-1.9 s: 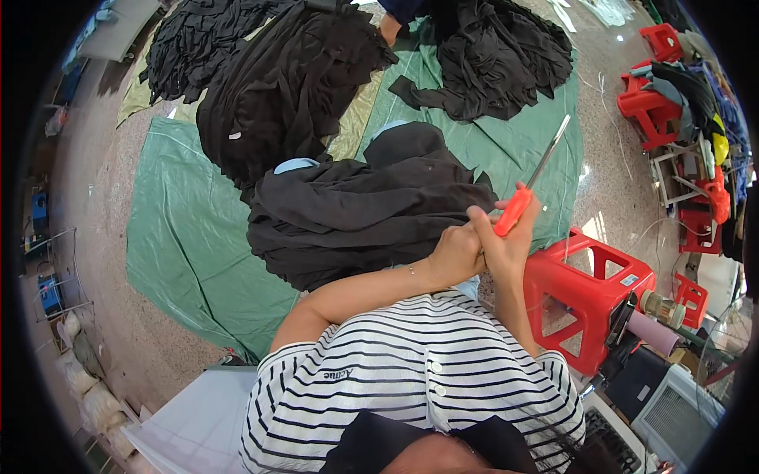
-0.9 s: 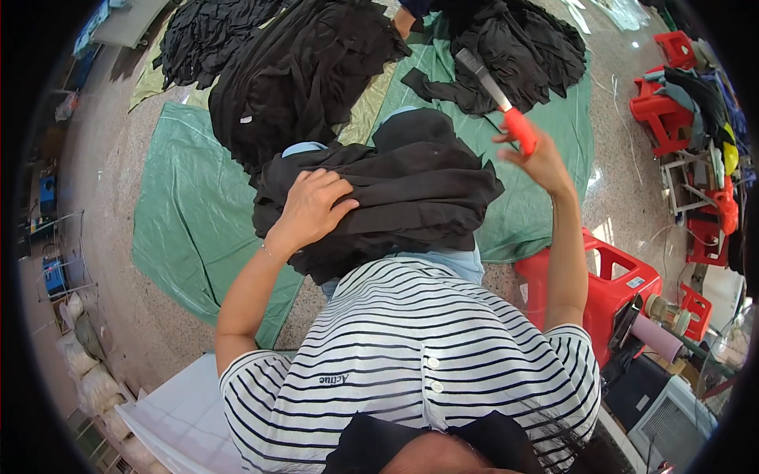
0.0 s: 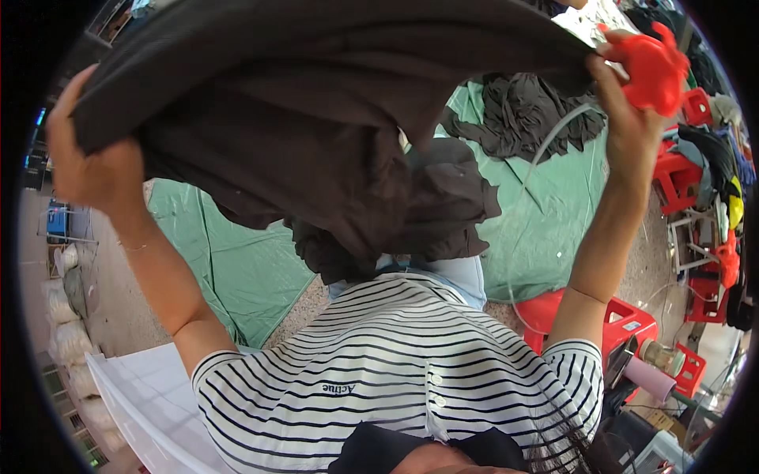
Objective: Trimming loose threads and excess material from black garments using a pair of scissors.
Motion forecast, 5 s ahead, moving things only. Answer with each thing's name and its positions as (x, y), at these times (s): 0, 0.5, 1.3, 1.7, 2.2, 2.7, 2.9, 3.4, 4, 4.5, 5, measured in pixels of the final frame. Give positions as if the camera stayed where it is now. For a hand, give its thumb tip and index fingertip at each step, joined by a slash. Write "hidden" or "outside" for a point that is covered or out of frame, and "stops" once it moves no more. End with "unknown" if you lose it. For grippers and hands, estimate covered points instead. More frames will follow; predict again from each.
red air blow gun with metal nozzle: (650, 71) (520, 226) (525, 225) (525, 216) (520, 215) (512, 216) (510, 217) (535, 245) (536, 236) (554, 246) (529, 271)
black buttoned garment: (320, 107) (379, 219) (373, 224) (372, 221) (382, 234) (376, 236) (378, 237) (367, 225) (368, 223) (382, 209) (384, 230)
left hand: (101, 106)/(93, 77) (337, 313)/(337, 299) (437, 186)/(435, 175) (436, 179)/(432, 172) (428, 184)/(421, 180) (425, 183)/(423, 178) (427, 182)/(424, 175) (442, 210)/(444, 200) (445, 216)/(448, 202) (469, 233)/(468, 227) (458, 197)/(448, 196)
right hand: (594, 61)/(609, 39) (516, 236)/(522, 225) (519, 239)/(536, 232) (519, 226)/(541, 227) (512, 227)/(535, 226) (504, 228)/(528, 229) (504, 228)/(528, 228) (527, 255)/(548, 253) (525, 249)/(546, 249) (542, 255)/(557, 256) (522, 283)/(541, 281)

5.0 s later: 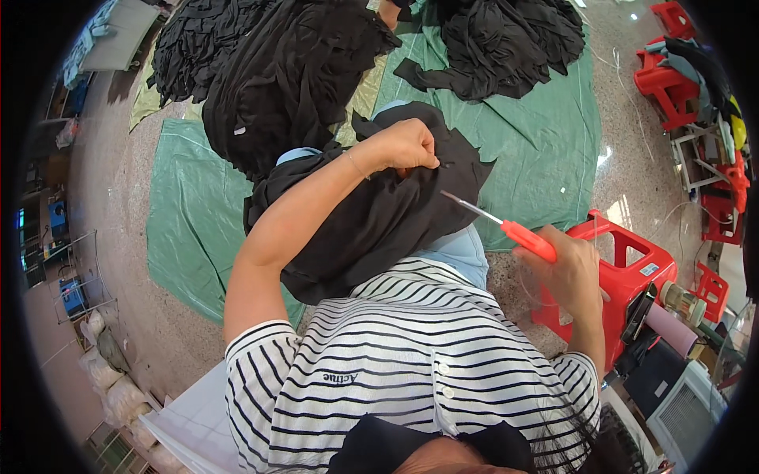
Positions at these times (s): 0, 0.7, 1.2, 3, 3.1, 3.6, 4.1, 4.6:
red air blow gun with metal nozzle: (527, 239) (542, 234) (591, 210) (426, 197) (428, 196) (476, 171) (488, 171) (484, 209)
black buttoned garment: (368, 213) (375, 211) (324, 190) (171, 364) (176, 364) (154, 318) (235, 246) (235, 246)
black buttoned garment: hidden hidden (425, 171) (425, 171) (425, 171) (425, 171) (425, 171) (406, 213)
left hand: (436, 164)/(425, 165) (445, 158)/(442, 168) (258, 161)/(288, 136) (99, 369)/(96, 365) (100, 371)/(97, 367) (122, 336)/(117, 340) (359, 258)/(341, 219) (384, 209)/(379, 195)
right hand: (520, 254)/(542, 248) (533, 246)/(557, 248) (569, 208)/(575, 203) (435, 215)/(421, 183) (431, 216)/(420, 183) (464, 179)/(464, 151) (478, 180)/(485, 148) (469, 217)/(488, 183)

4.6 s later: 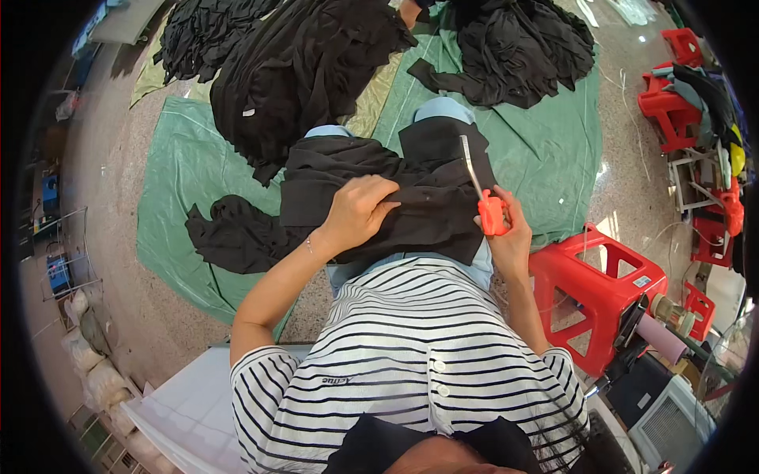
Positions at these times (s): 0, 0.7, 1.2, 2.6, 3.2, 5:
red air blow gun with metal nozzle: (491, 213) (712, 168) (542, 206) (530, 226) (528, 225) (517, 270)
black buttoned garment: (403, 213) (409, 117) (382, 179) (365, 184) (355, 177) (373, 195)
left hand: (397, 206)/(393, 191) (238, 173)/(229, 158) (418, 221)/(419, 215) (450, 178)/(456, 173) (456, 170)/(455, 159) (461, 193)/(455, 185)
right hand: (476, 220)/(497, 189) (683, 133)/(696, 119) (531, 214)/(544, 195) (519, 236)/(533, 233) (515, 234)/(532, 238) (509, 277)/(528, 281)

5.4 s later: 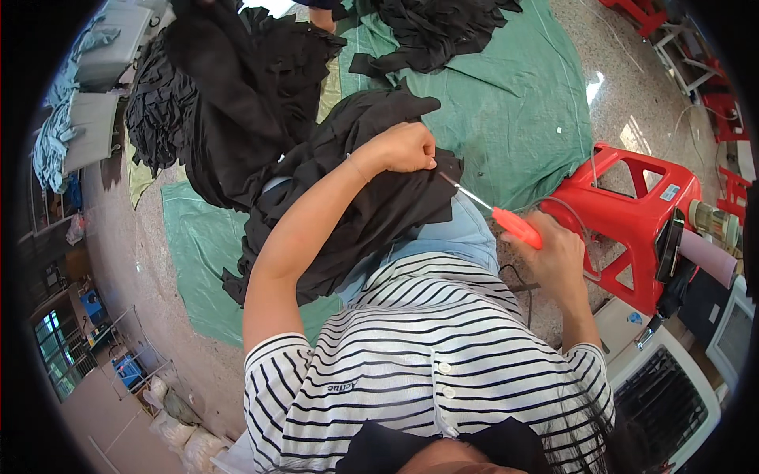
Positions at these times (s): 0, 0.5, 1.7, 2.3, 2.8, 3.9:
red air blow gun with metal nozzle: (516, 226) (530, 224) (513, 142) (491, 119) (461, 115) (605, 133)
black buttoned garment: (356, 201) (353, 180) (200, 304) (194, 364) (249, 306) (249, 306)
black buttoned garment: hidden hidden (376, 202) (376, 202) (376, 202) (404, 238)
left hand: (434, 170)/(425, 162) (444, 162)/(439, 159) (133, 383)/(130, 371) (177, 351)/(176, 348) (348, 236)/(314, 207) (274, 293)/(281, 293)
right hand: (508, 238)/(531, 232) (520, 234)/(546, 238) (500, 151)/(509, 140) (484, 133)/(498, 126) (450, 127)/(458, 101) (566, 115)/(573, 91)

